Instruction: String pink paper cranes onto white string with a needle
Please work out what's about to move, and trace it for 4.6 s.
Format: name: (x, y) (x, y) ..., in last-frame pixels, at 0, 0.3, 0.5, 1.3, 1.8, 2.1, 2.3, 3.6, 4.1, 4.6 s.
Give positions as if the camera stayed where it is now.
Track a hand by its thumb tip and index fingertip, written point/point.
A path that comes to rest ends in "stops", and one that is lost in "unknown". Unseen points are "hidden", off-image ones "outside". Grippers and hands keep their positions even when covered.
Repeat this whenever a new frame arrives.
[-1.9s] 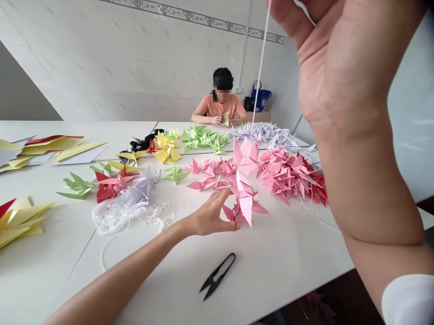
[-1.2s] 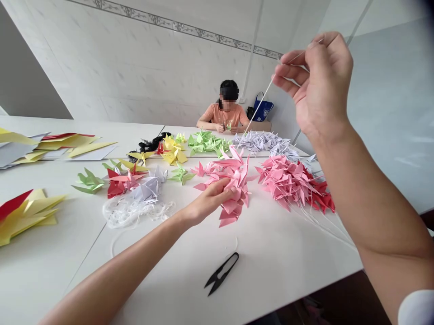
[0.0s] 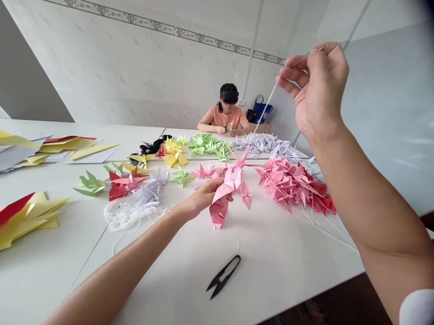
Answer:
string of pink paper cranes: (227, 188) (226, 187) (230, 185) (235, 205) (214, 223) (213, 223) (215, 218) (219, 216) stops
metal needle: (311, 54) (312, 54) (320, 49) (294, 70) (239, 141) (254, 161) (261, 166) (245, 175) stops
left hand: (233, 193)/(231, 196) (230, 192)/(229, 197) (234, 197)/(232, 197) (221, 175)/(227, 171) (224, 174)/(233, 174) (228, 185)/(233, 192) (229, 189)/(235, 197) (231, 186)/(229, 195) (230, 185)/(232, 186) (229, 181)/(226, 191)
right hand: (307, 55)/(317, 58) (310, 54)/(318, 58) (320, 46)/(326, 53) (295, 56)/(303, 70) (239, 136)/(243, 143) (254, 154)/(258, 161) (259, 163)/(264, 169) (243, 176)/(249, 180) (247, 175)/(255, 179) (244, 179)/(251, 182)

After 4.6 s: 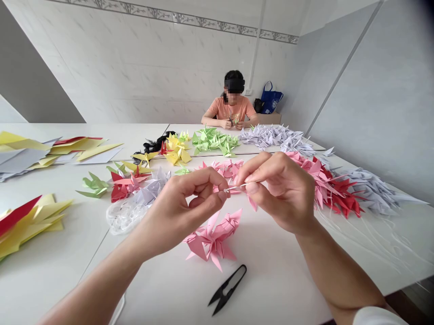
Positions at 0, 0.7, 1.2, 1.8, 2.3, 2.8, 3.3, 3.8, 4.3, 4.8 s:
string of pink paper cranes: (213, 239) (212, 238) (213, 239) (211, 238) (212, 238) (224, 233) (282, 204) (247, 209) (232, 210) (291, 119)
metal needle: (242, 186) (238, 190) (239, 189) (252, 185) (218, 193) (296, 136) outside hidden outside hidden
left hand: (227, 191)/(225, 202) (217, 192)/(218, 201) (222, 193)/(221, 198) (211, 182)/(217, 189) (209, 181)/(225, 182) (218, 188)/(228, 203) (225, 194)/(238, 204) (239, 197)/(234, 150) (227, 190)/(234, 181) (225, 185)/(230, 179)
right hand: (246, 190)/(256, 197) (241, 192)/(249, 201) (242, 194)/(249, 200) (253, 180)/(258, 187) (216, 211)/(224, 206) (323, 127)/(307, 158) outside/(403, 48) unknown

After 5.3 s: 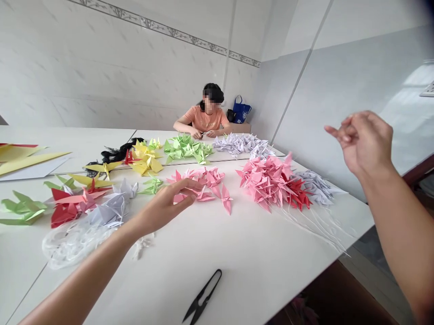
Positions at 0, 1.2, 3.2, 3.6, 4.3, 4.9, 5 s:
string of pink paper cranes: (275, 173) (232, 154) (255, 183) (249, 187) (247, 191) (246, 186) (246, 186)
left hand: (196, 195)/(201, 191) (202, 200)/(205, 198) (236, 180)/(234, 178) (248, 186)/(246, 184) (254, 197)/(246, 181) (225, 201)/(228, 200) (219, 203)/(222, 205)
right hand: (347, 119)/(347, 125) (269, 69)/(270, 81) (318, 278)/(313, 291) (340, 245)/(341, 254) (294, 218)/(294, 218) (262, 206)/(255, 206) (247, 202)/(237, 202)

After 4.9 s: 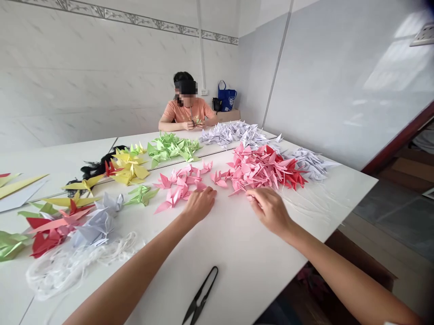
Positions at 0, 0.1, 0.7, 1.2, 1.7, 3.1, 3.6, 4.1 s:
bundle of white strings: (75, 265) (75, 265) (75, 265) (75, 265) (92, 273) (74, 287) (50, 306) outside
left hand: (216, 197)/(219, 195) (209, 200)/(213, 202) (140, 234)/(149, 227) (123, 253)/(131, 253) (89, 251)/(89, 237) outside unknown
right hand: (250, 197)/(244, 198) (234, 196)/(225, 197) (196, 195)/(196, 189) (206, 188)/(200, 193) (207, 190)/(204, 195) (206, 193)/(202, 199) (205, 194)/(202, 199) (198, 194)/(192, 200)

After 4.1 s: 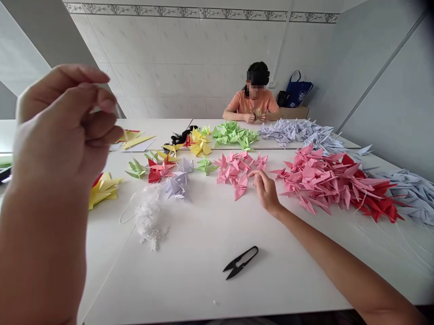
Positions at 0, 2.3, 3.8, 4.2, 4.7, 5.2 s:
single white string: (128, 203) (270, 245) (226, 159) (236, 171) (237, 172) (238, 178)
left hand: (99, 113)/(131, 134) (155, 181)/(159, 174) unknown
right hand: (256, 175)/(247, 179) (313, 145)/(312, 155) (277, 158)/(281, 161) (245, 182)/(246, 177) (245, 167)/(245, 173) (233, 174)/(233, 171)

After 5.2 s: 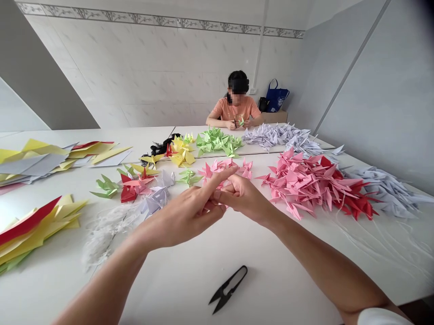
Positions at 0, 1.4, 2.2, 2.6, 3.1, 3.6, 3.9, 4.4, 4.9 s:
black thread snips: (228, 289) (228, 289) (228, 289) (223, 294) (230, 225) (225, 205) (227, 204) (229, 197) (235, 192)
single white string: (218, 197) (220, 195) (210, 211) (207, 215) (204, 215) (209, 201) (211, 204) (214, 207) (213, 210)
left hand: (219, 205)/(235, 168) (227, 186)/(225, 181) (209, 188)/(205, 193) (217, 189)/(213, 196) (211, 178)/(206, 184) (209, 172)/(203, 181) (210, 172)/(204, 182) (217, 179)/(210, 187) (206, 175)/(210, 176)
right hand: (211, 194)/(213, 188) (225, 192)/(228, 199) (212, 283)/(213, 262) (222, 313)/(225, 287) (224, 223)/(222, 217) (217, 202)/(218, 200) (219, 199)/(221, 197) (223, 196)/(225, 191) (231, 190)/(231, 186)

